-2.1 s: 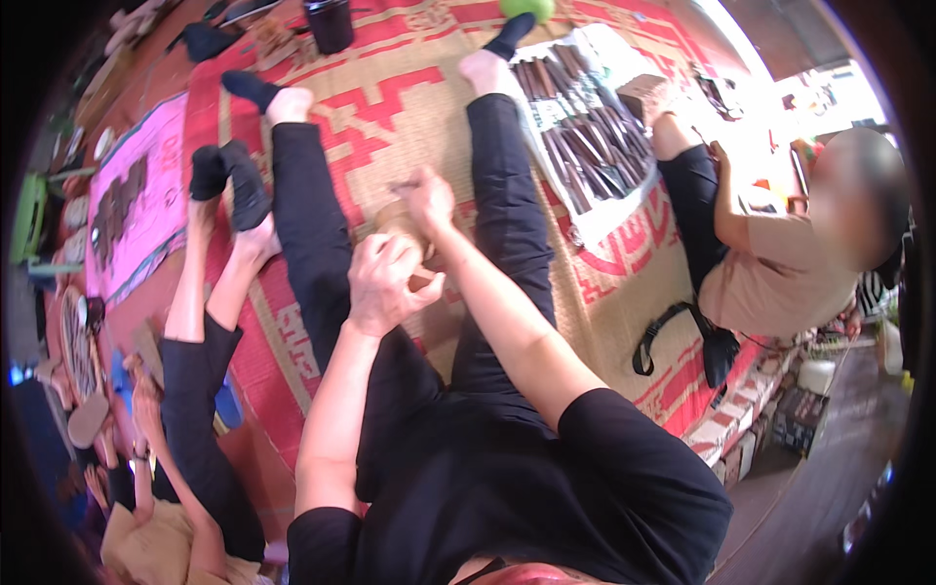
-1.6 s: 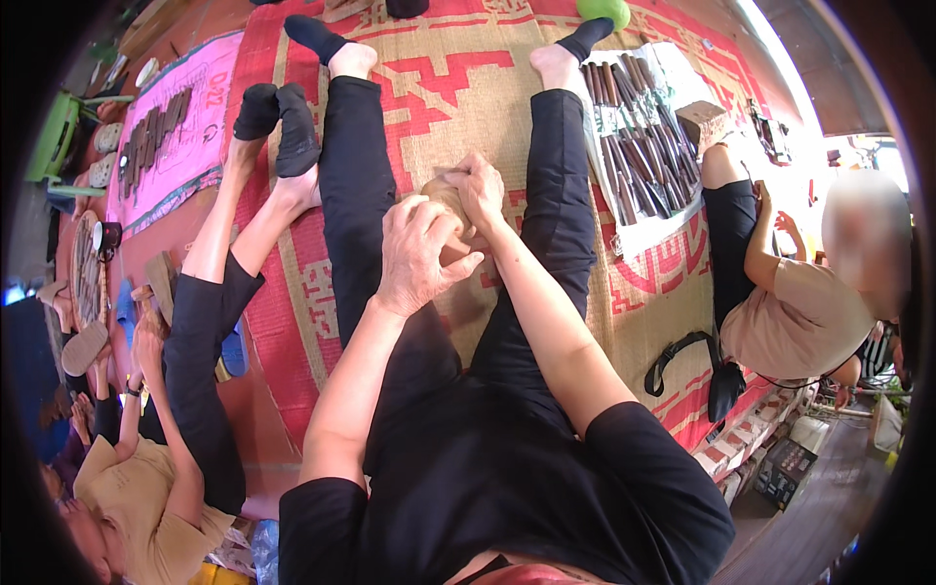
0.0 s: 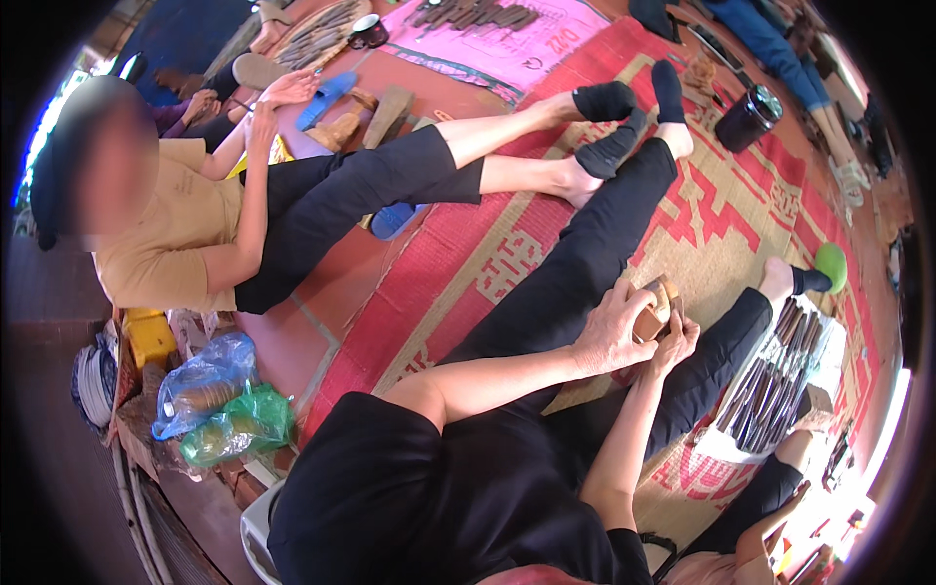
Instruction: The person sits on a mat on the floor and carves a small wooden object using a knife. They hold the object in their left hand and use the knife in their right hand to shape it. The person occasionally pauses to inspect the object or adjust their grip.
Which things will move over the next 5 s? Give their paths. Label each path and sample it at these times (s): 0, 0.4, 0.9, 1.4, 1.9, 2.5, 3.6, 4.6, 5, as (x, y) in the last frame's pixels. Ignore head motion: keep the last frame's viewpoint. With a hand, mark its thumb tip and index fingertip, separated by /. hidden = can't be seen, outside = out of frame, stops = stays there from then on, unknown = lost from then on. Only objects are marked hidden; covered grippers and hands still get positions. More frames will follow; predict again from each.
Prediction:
small carving blade: (665, 287) (667, 284) (669, 281) (670, 279) hidden hidden (668, 288) (682, 286) (693, 289)
left hand: (650, 342)/(650, 301) (651, 335)/(649, 295) (649, 333)/(647, 293) (655, 338)/(654, 298) (652, 343)/(652, 303) (655, 347)/(656, 305) (657, 355)/(663, 316) stops
right hand: (677, 309)/(677, 319) (683, 300)/(684, 310) (680, 298)/(683, 304) (682, 295)/(684, 300) (686, 296)/(688, 299) (686, 294)/(685, 297) (680, 295)/(681, 302) (683, 290)/(684, 297) (690, 285)/(691, 299)

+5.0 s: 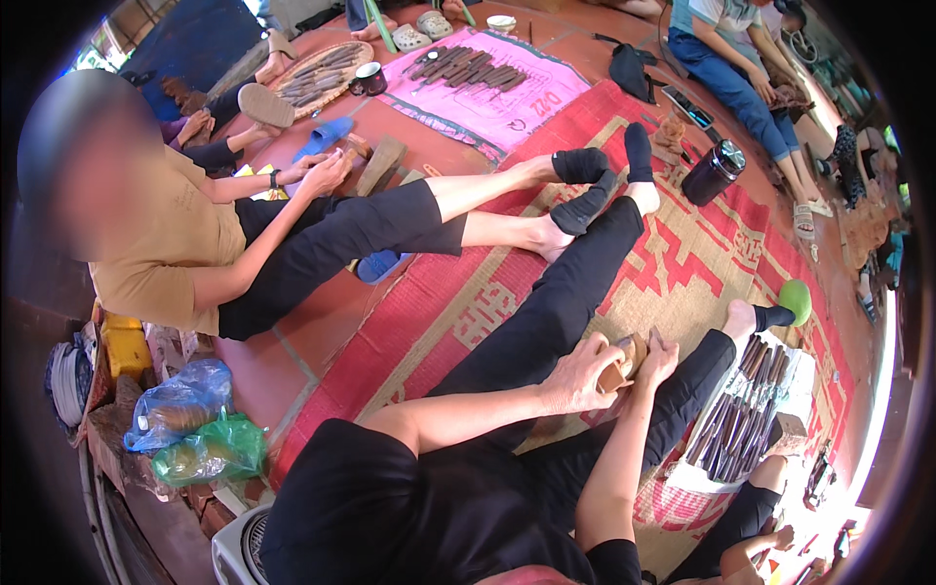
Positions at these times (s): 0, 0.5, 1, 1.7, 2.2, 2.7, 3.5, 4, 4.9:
small carving blade: (654, 335) (648, 331) (629, 327) (653, 329) hidden hidden (631, 344) (637, 342) (649, 337)
left hand: (610, 391)/(618, 356) (612, 390)/(619, 354) (609, 384)/(615, 347) (608, 385)/(614, 349) (610, 393)/(615, 355) (611, 397)/(619, 362) (611, 404)/(623, 373) (613, 403)/(618, 375) (590, 396)/(604, 362)

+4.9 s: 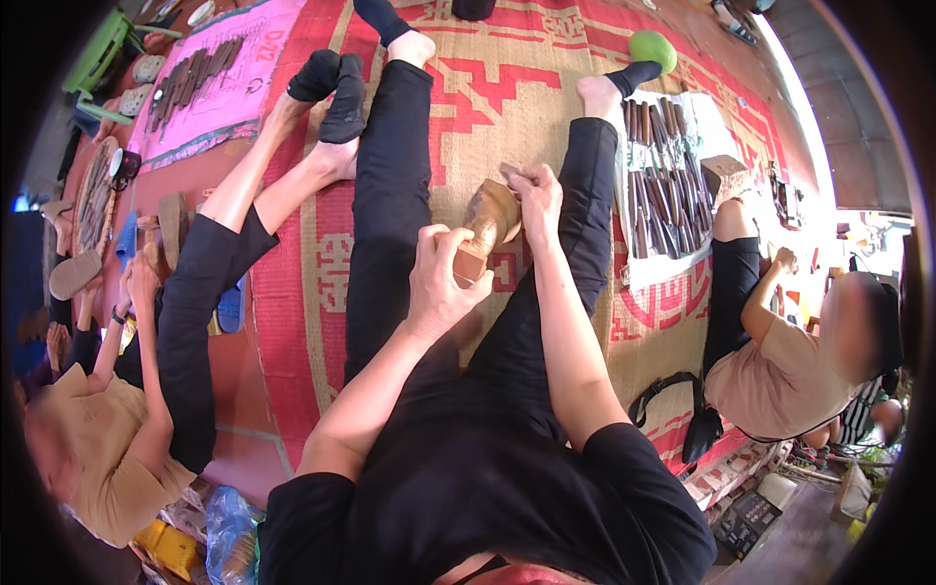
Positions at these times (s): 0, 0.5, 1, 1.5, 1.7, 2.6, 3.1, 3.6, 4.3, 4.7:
carved wooden figurine: (487, 227) (493, 242) (496, 249) (494, 249) (487, 241) stops
small carving blade: (513, 171) (503, 179) (504, 190) (503, 194) (494, 188) (505, 179) (496, 188) (499, 186) (490, 186) (491, 184)
left hand: (485, 274)/(470, 234) (498, 294)/(495, 257) (500, 300)/(501, 265) (496, 302)/(495, 266) (494, 289)/(484, 249) unknown
right hand: (506, 176)/(512, 180) (498, 183)/(508, 192) (501, 194)/(508, 195) (503, 195)/(510, 194) (492, 190)/(504, 189) (496, 183)/(504, 183) (490, 187)/(504, 191) (496, 186)/(509, 186) (483, 186)/(499, 189) (484, 182)/(498, 187)

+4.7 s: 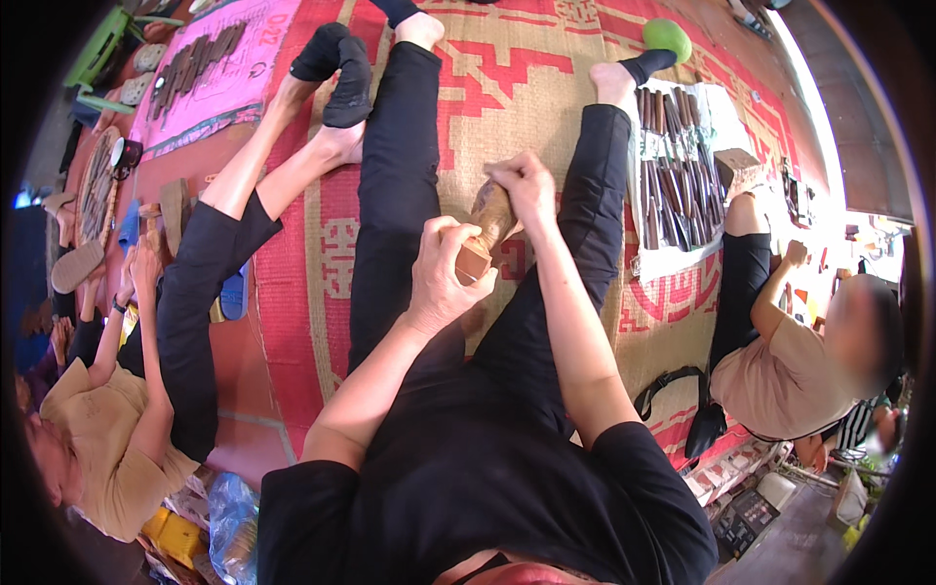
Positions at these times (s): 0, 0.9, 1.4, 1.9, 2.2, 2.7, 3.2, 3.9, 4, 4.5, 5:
small carving blade: (497, 168) (500, 169) (501, 168) (500, 165) (512, 157) (513, 157) (504, 162) (513, 156) (516, 155) (504, 163) (501, 171)

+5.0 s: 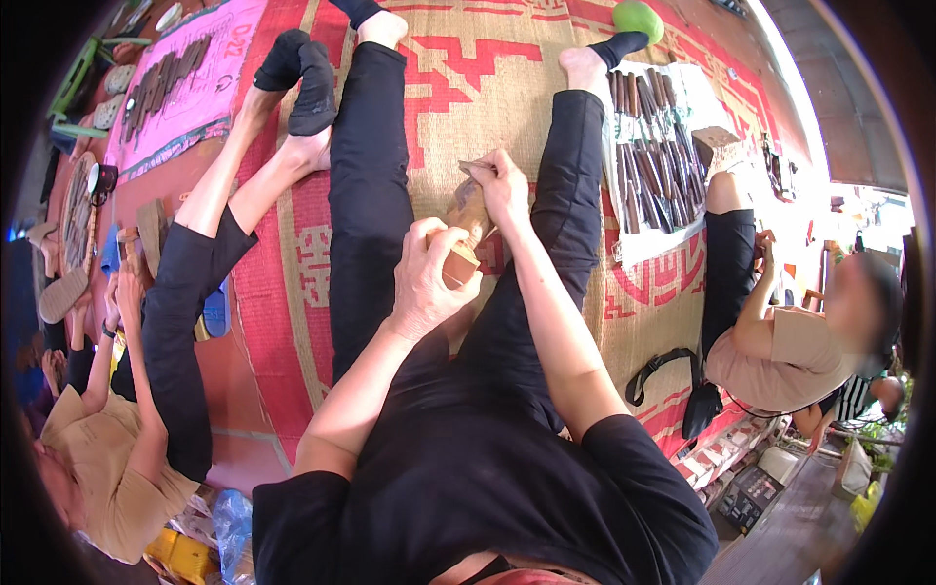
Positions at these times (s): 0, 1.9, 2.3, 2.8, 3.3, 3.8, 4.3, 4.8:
small carving blade: (474, 165) (467, 161) (465, 161) (472, 161) (475, 155) (485, 153) (493, 157) (485, 152)

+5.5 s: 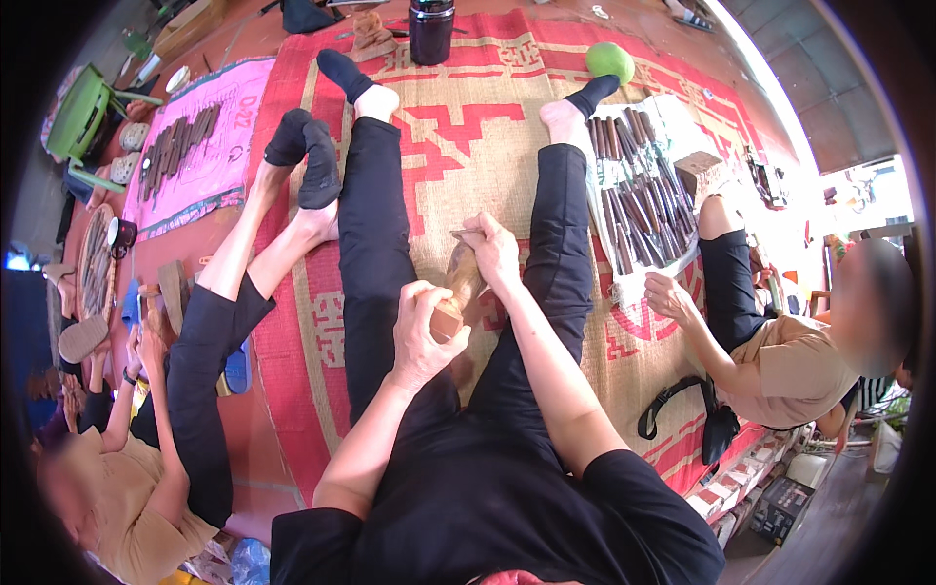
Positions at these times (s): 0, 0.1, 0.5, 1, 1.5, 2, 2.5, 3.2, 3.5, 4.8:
small carving blade: (464, 233) (464, 229) (467, 233) (462, 231) (465, 225) (475, 215) (480, 216) (483, 222) (487, 214) (467, 216)
right hand: (460, 233)/(468, 230) (463, 229)/(469, 227) (463, 234)/(472, 231) (457, 230)/(467, 230) (458, 225)/(468, 226) (471, 218)/(481, 218) (475, 214)/(485, 215) (473, 225)/(483, 225) (482, 212)/(493, 215) (464, 219)/(471, 220)

